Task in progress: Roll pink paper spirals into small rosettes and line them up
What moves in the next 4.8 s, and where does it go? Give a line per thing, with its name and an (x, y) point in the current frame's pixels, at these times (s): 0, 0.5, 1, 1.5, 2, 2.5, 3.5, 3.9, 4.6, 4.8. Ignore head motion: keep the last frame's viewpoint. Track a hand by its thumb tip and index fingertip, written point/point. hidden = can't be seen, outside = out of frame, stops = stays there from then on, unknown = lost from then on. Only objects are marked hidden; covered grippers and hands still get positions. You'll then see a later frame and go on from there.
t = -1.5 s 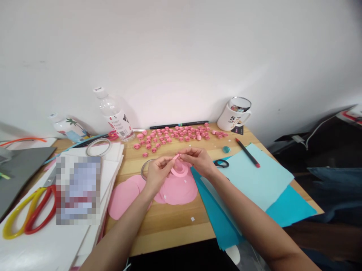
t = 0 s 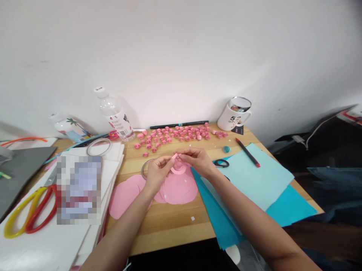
left hand: (176, 160)/(176, 160) (177, 161)/(178, 162) (178, 161)/(177, 163) (176, 160)/(176, 161) (178, 161)/(176, 157) (179, 161)/(178, 163) (178, 160)/(177, 164) (175, 158)/(175, 160) (181, 163)/(181, 165) (180, 163)/(180, 165)

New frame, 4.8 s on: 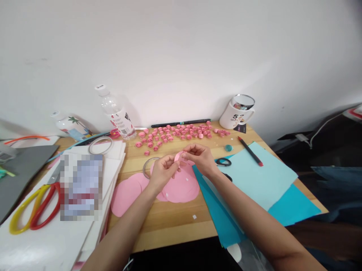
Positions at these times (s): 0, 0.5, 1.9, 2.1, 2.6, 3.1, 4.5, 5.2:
left hand: (182, 161)/(182, 164) (178, 158)/(178, 161) (182, 161)/(180, 155) (183, 163)/(180, 156) (181, 160)/(180, 158) (182, 162)/(180, 159) (180, 160)/(179, 156) (179, 157)/(181, 160)

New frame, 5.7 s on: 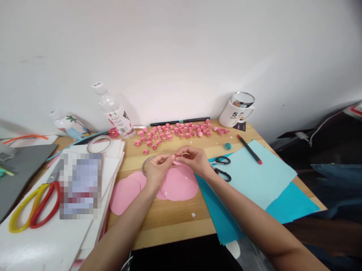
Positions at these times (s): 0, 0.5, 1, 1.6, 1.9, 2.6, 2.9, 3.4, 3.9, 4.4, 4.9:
left hand: (177, 157)/(174, 159) (177, 157)/(175, 157) (176, 157)/(174, 157) (182, 161)/(178, 159) (176, 155)/(173, 157) (175, 156)/(172, 159) (173, 155)/(172, 157) (172, 155)/(171, 156) (172, 155)/(171, 153) stops
right hand: (176, 161)/(177, 157) (175, 160)/(177, 154) (179, 154)/(181, 149) (179, 156)/(180, 148) (178, 156)/(177, 154) (176, 158)/(175, 155) (172, 165)/(174, 162) (175, 162)/(170, 165) (175, 160)/(173, 161) (174, 159)/(176, 156) (175, 158)/(176, 156)

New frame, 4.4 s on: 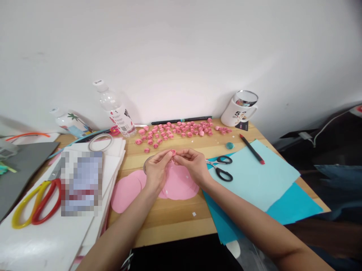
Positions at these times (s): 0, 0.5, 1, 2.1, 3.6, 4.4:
pink paper spiral: (173, 154) (174, 154) (174, 154) (176, 156) (177, 156) (163, 150)
left hand: (173, 153)/(171, 150) (174, 154)/(172, 150) (174, 154)/(172, 151) (179, 159)/(175, 151) (178, 159)/(178, 154) (165, 152)/(164, 146)
right hand: (175, 157)/(177, 154) (176, 156)/(177, 155) (176, 157)/(177, 155) (179, 159)/(181, 156) (179, 160)/(179, 157) (182, 154)/(180, 153)

